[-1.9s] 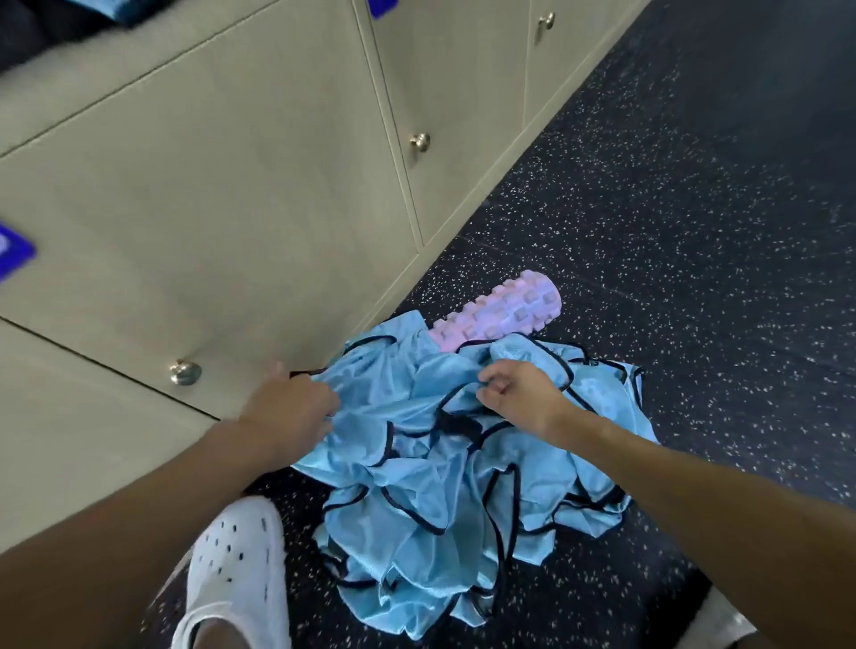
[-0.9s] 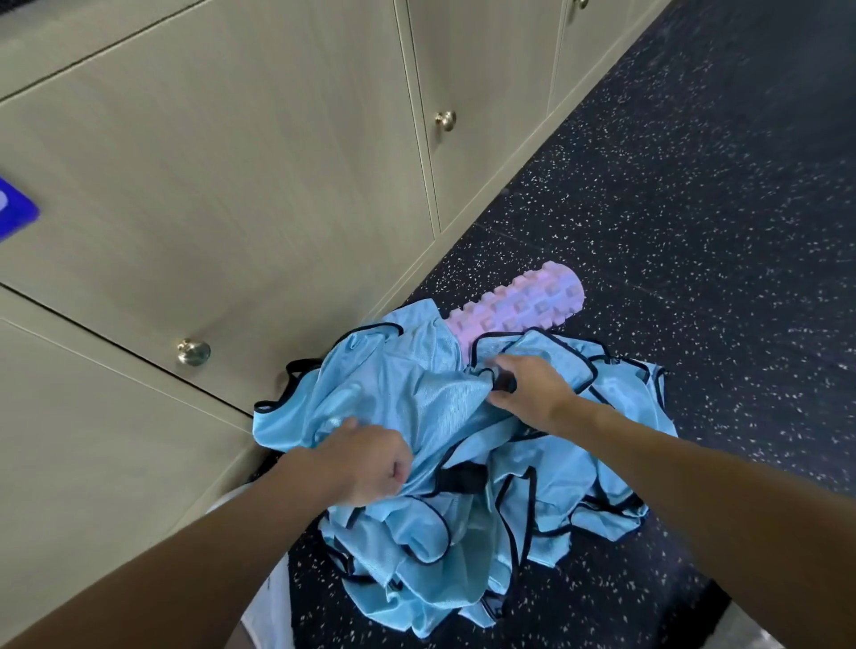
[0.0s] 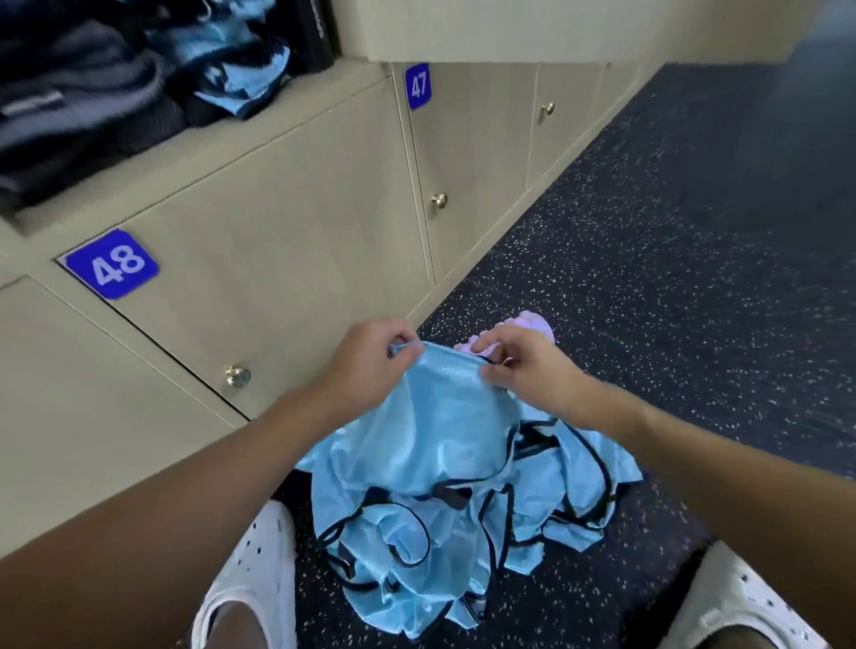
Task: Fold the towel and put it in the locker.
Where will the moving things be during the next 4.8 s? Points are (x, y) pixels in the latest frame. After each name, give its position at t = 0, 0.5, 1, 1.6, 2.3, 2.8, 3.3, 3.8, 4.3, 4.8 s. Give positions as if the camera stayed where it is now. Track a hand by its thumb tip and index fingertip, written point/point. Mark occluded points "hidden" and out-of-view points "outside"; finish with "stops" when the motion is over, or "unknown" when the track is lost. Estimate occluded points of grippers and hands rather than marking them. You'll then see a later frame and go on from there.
light blue vest with black trim: (428, 428) (364, 303) (403, 407) (326, 371) (340, 355) (331, 361) (309, 384) (254, 375) (222, 411) (241, 468)
left hand: (416, 346)/(416, 355) outside (409, 275)/(381, 231) (150, 50)/(118, 18) outside (160, 8)/outside outside/(200, 6) outside outside unknown
right hand: (481, 373)/(472, 358) (456, 234)/(460, 238) (392, 102)/(367, 65) (357, 104)/(334, 40) (350, 144)/(322, 41) (343, 109)/(327, 117) (265, 13)/(269, 19) (242, 207)/(231, 144) (160, 165)/(212, 185) (276, 242)/(270, 278)

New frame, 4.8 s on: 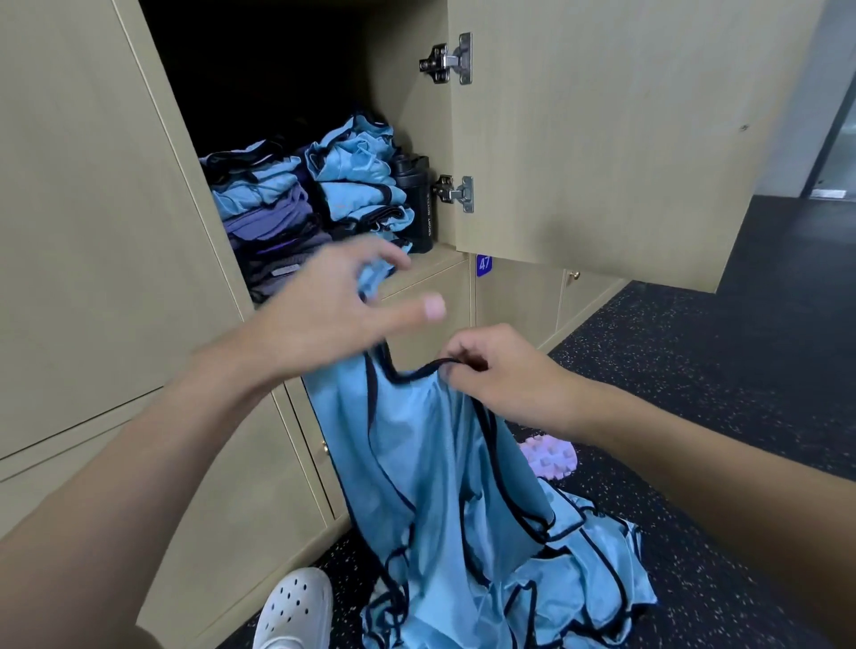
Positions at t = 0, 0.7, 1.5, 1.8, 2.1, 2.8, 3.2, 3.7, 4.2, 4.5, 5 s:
light blue vest with black trim: (428, 462) (449, 450) (438, 458) (439, 459) (427, 451) (475, 479) (440, 471) (474, 485) (464, 452) stops
left hand: (451, 294)/(424, 269) (399, 249)/(377, 287) (402, 260)/(391, 294) (341, 271)/(321, 300) (318, 282)/(301, 301) (479, 368)/(475, 375) (447, 349)/(449, 337) (552, 351)/(497, 362) (465, 317)/(457, 329) (458, 284)/(468, 309) (464, 268)/(481, 264)
right hand: (440, 367)/(439, 383) (455, 381)/(466, 371) (433, 387)/(439, 379) (449, 381)/(470, 376) (477, 378)/(493, 377) (491, 375)/(498, 371) (525, 315)/(517, 325) (521, 308)/(502, 302) (518, 297)/(516, 305) (522, 287)/(516, 306) (484, 314)/(478, 315)

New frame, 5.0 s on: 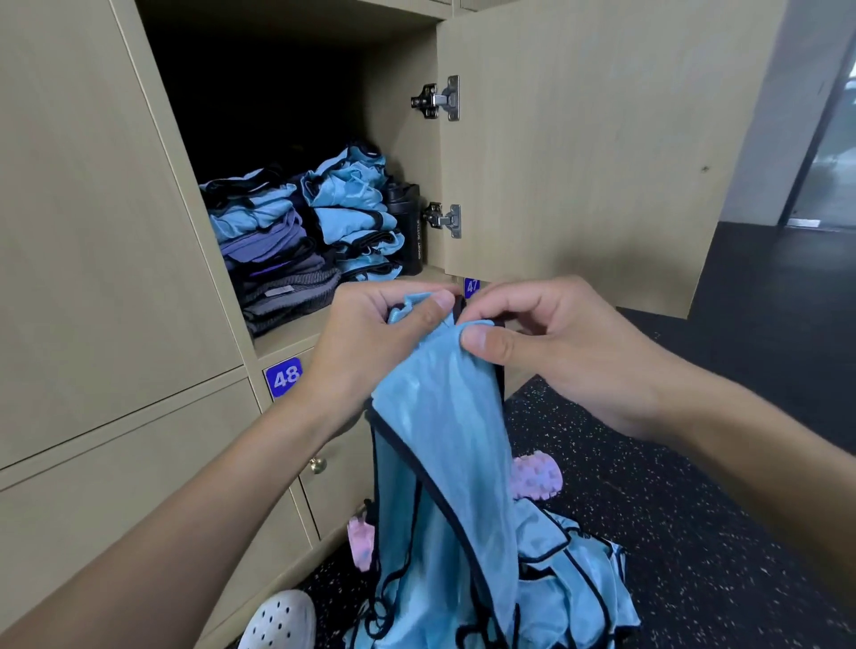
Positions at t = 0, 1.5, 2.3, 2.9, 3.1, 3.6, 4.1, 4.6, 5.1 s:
light blue vest with black trim: (441, 462) (521, 396) (488, 425) (482, 444) (461, 443) (502, 434) (460, 418) (461, 401) (488, 428)
left hand: (444, 296)/(459, 293) (449, 199)/(430, 186) (439, 268)/(378, 210) (447, 288)/(390, 200) (443, 280)/(381, 194) (441, 295)/(396, 222) (416, 266)/(373, 212) (396, 259)/(358, 231) (431, 275)/(365, 252)
right hand: (458, 339)/(452, 340) (533, 208)/(568, 172) (494, 294)/(547, 165) (519, 321)/(531, 222) (506, 352)/(498, 247) (526, 348)/(530, 242) (517, 361)/(560, 261) (481, 337)/(510, 237) (481, 323)/(533, 218)

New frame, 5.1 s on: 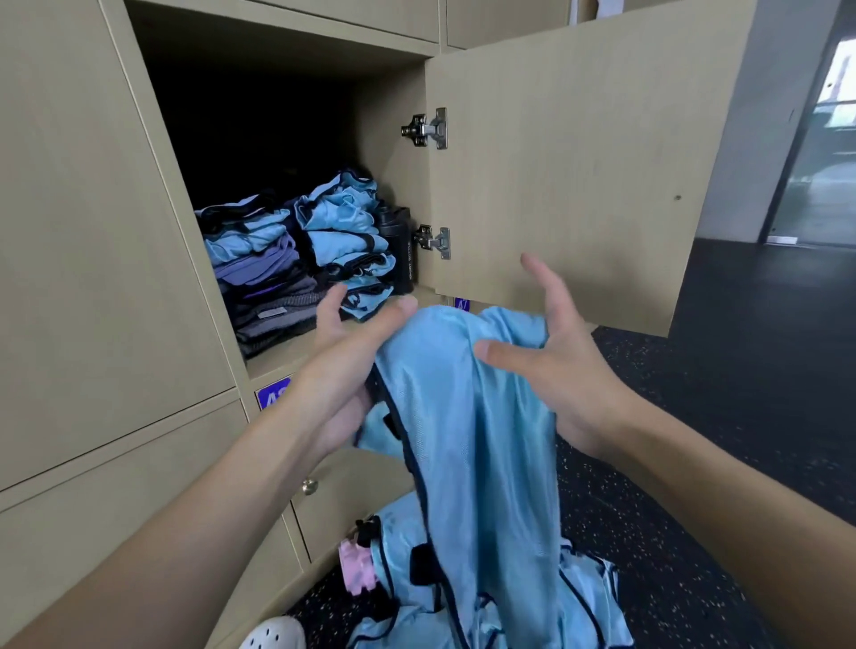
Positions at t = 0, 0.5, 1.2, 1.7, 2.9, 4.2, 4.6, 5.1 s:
light blue vest with black trim: (475, 448) (456, 452) (485, 445) (460, 449) (464, 451) (464, 474) (466, 478) (451, 500)
left hand: (419, 302)/(356, 278) (414, 308)/(343, 262) (441, 371)/(389, 277) (408, 328)/(406, 301) (423, 375)/(406, 383) (429, 358)/(404, 385) (449, 364)/(407, 386) (462, 371)/(418, 406)
right hand: (466, 347)/(515, 248) (487, 338)/(542, 243) (502, 316)/(557, 233) (520, 328)/(535, 289) (541, 348)/(551, 361) (524, 368)/(506, 382) (528, 365)/(468, 366) (469, 399)/(447, 403)

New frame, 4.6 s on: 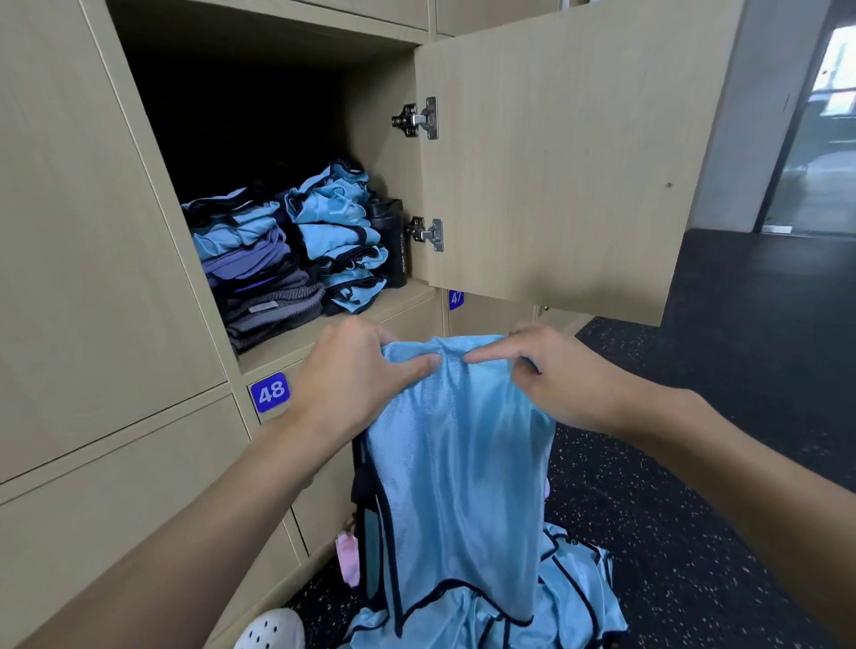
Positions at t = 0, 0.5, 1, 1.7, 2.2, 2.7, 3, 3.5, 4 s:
light blue vest with black trim: (457, 468) (442, 489) (435, 471) (459, 441) (454, 429) (453, 419) (440, 383) (454, 373) (439, 373)
left hand: (439, 354)/(398, 377) (453, 361)/(408, 397) (423, 371)/(436, 332) (466, 370)/(385, 297) (458, 353)/(432, 316) (448, 365)/(413, 315) (428, 324)/(373, 283) (450, 376)/(421, 277) (445, 398)/(408, 290)
right hand: (519, 355)/(459, 356) (460, 389)/(438, 394) (478, 361)/(459, 318) (468, 336)/(520, 255) (463, 364)/(463, 298) (463, 350)/(452, 307) (445, 375)/(480, 258) (461, 353)/(467, 271) (468, 391)/(465, 361)

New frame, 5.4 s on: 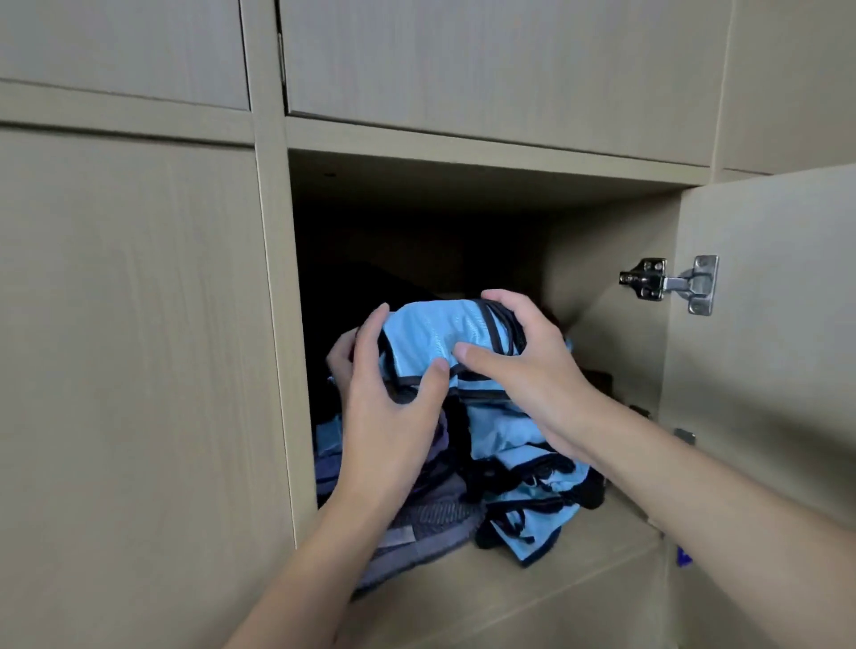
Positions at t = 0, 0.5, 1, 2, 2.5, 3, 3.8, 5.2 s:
light blue vest with black trim: (448, 345) (383, 363) (380, 384) (369, 379) (370, 395) hidden hidden hidden
left hand: (446, 357)/(398, 302) (372, 371)/(333, 355) (368, 409)/(348, 386) (379, 405)/(345, 367) (461, 510)/(461, 484) outside outside outside
right hand: (450, 345)/(474, 291) (386, 361)/(401, 314) (385, 394)/(395, 363) (405, 404)/(422, 354) (512, 514)/(514, 471) outside outside outside

